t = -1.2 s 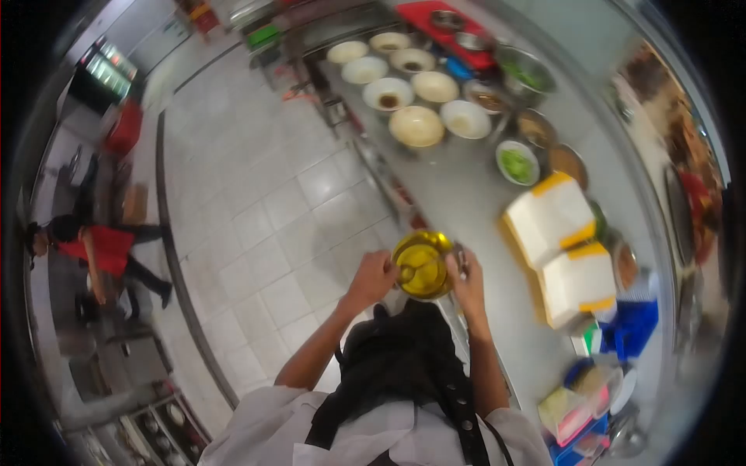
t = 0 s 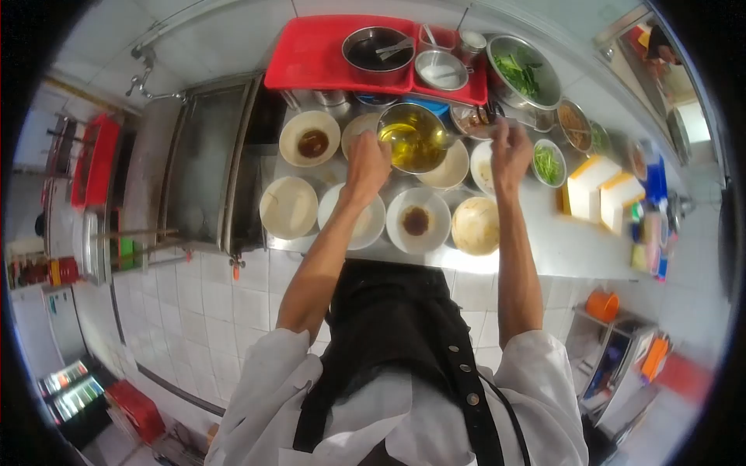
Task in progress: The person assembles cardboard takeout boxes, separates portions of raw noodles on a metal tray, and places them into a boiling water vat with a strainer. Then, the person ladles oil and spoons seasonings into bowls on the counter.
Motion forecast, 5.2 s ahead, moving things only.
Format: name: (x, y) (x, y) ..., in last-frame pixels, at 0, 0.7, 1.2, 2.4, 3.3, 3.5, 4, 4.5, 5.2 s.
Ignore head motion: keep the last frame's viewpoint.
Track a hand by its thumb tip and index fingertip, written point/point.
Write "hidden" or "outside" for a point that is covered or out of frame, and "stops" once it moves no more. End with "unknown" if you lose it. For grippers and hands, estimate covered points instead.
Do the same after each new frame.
steel pot of yellow oil: (411, 137) (377, 122) (390, 122) (303, 50) stops
small metal oil ladle: (452, 136) (401, 133) (429, 124) (315, 48) stops
small steel bowl of white seasoning: (442, 70) (442, 70) (442, 70) (422, 136) (419, 140) (420, 139) (444, 88) (435, 67) (435, 67)
metal seasoning spoon: (446, 75) (446, 75) (446, 75) (426, 133) (449, 143) (444, 144) (460, 100) hidden hidden
metal seasoning shaker can: (471, 47) (471, 47) (471, 47) (471, 47) (471, 47) (471, 47) (471, 47) (462, 37) (475, 137)
left hand: (385, 145)/(380, 147) (348, 122)/(343, 122) (360, 117)/(353, 124) (352, 113)/(351, 130) (403, 141)/(400, 147) (402, 140)/(399, 148) (425, 94)/(423, 102) (362, 184)/(361, 188) (262, 235)/(264, 243)
right hand: (502, 123)/(499, 128) (425, 127)/(427, 124) (470, 118)/(471, 111) (448, 143)/(452, 141) (475, 139)/(477, 140) (466, 138)/(465, 140) (472, 101)/(470, 95) (457, 42)/(463, 23) (440, 136)/(450, 132)

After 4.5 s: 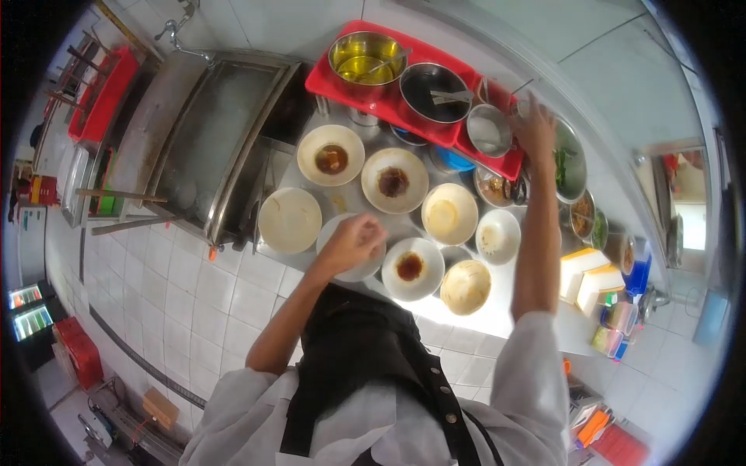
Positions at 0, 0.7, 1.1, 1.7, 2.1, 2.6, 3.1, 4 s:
metal seasoning shaker can: (523, 111) (500, 215) (498, 204) (524, 99) (522, 108) stops
steel pot of dark sauce: (435, 94) (435, 94) (435, 94) (433, 94) (440, 95) (443, 144) (423, 190) (434, 180)
small metal sauce ladle: (451, 99) (451, 99) (451, 99) (451, 99) (455, 104) (471, 135) (460, 195) (473, 197)
left hand: (383, 233)/(381, 235) (265, 248)/(264, 258) (311, 182)/(312, 184) (416, 97)/(413, 109) (417, 92)/(407, 97) (413, 142)/(405, 146) (393, 190)/(386, 197) (398, 175)/(387, 185)
right hand: (516, 113)/(531, 98) (469, 204)/(479, 201) (483, 188)/(499, 187) (516, 103)/(530, 94) (465, 104)/(468, 91) (493, 118)/(500, 126) (509, 183)/(507, 189) (518, 210)/(513, 204)

